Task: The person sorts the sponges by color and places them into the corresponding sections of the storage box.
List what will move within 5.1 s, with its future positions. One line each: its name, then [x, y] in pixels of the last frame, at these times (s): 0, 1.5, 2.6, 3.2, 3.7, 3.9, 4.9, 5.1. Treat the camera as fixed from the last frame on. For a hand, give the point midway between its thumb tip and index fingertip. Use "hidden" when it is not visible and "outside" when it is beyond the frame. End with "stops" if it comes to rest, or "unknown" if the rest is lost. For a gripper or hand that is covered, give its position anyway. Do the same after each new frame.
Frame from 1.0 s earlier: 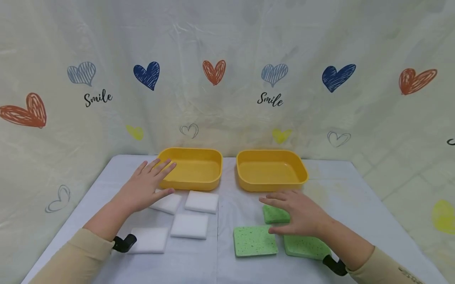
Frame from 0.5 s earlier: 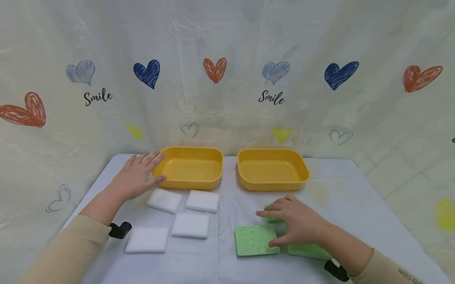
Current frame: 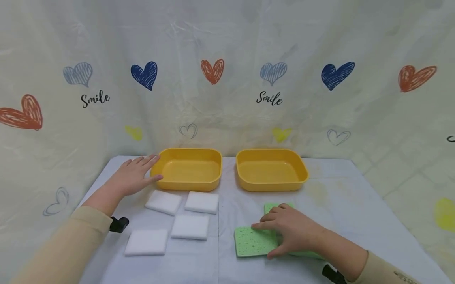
green speckled sponge: [256, 241] [258, 235] [249, 197] [226, 175] [206, 167] [201, 166] [180, 170] [175, 171]
right hand: [265, 244] [270, 237] [263, 202] [240, 178] [218, 169] [212, 168] [191, 173] [186, 174]

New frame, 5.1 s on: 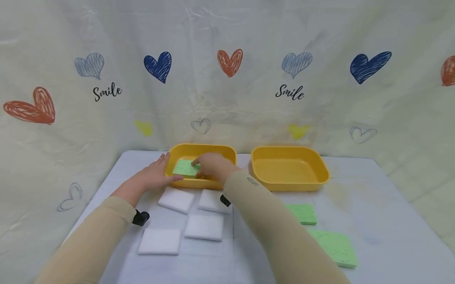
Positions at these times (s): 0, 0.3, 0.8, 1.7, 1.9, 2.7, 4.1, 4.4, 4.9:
small green sponge: [302, 214] [302, 214] [302, 214] [302, 214] [302, 214] [302, 214] [302, 202] [293, 190] [264, 178]
right hand: [199, 171] [197, 170] [197, 168] [232, 167] [252, 179] [315, 214] [314, 205] [305, 193] [277, 180]

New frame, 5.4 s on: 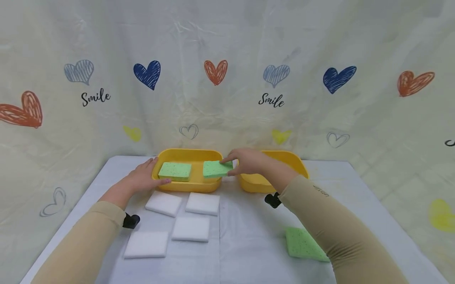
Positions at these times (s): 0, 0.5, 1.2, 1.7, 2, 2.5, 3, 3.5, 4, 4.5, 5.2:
small green sponge: [218, 169] [204, 167] [203, 172] [207, 175] stops
thick green sponge: [305, 245] [305, 245] [305, 245] [305, 245] [305, 245] [305, 245] [305, 245] [305, 245] [305, 245] [312, 244] [305, 230]
right hand: [230, 171] [215, 170] [215, 175] [215, 170] [217, 168] [237, 174] [274, 193] [296, 215] [315, 241] [315, 247] [309, 233]

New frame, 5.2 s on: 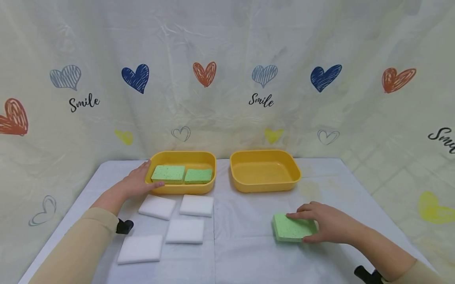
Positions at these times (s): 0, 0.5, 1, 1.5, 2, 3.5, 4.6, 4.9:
thick green sponge: [295, 227] [267, 202] [232, 183] [197, 169] [184, 168] stops
right hand: [300, 230] [275, 205] [242, 185] [206, 172] [191, 172] [219, 163] [297, 172] [300, 170]

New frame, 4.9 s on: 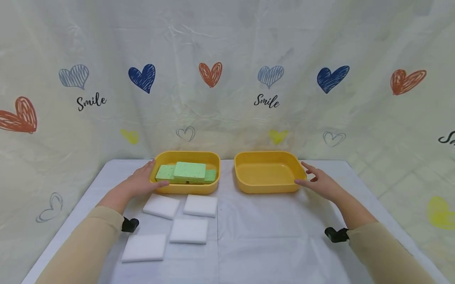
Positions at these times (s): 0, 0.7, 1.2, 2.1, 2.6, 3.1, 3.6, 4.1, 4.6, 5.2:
white sponge: [189, 231] [189, 231] [189, 231] [189, 231] [189, 231] [189, 231] [189, 231] [198, 222] [218, 205] [243, 172]

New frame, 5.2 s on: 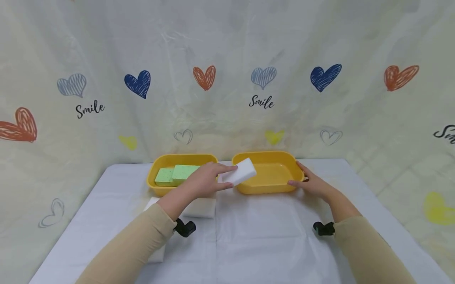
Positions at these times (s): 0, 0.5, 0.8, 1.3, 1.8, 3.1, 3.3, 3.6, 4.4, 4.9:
white sponge: [238, 173] [254, 166] [252, 168] [251, 173] stops
left hand: [241, 178] [257, 170] [256, 171] [252, 175] [253, 171] [227, 195] [215, 205] [208, 213] [209, 212] [201, 215]

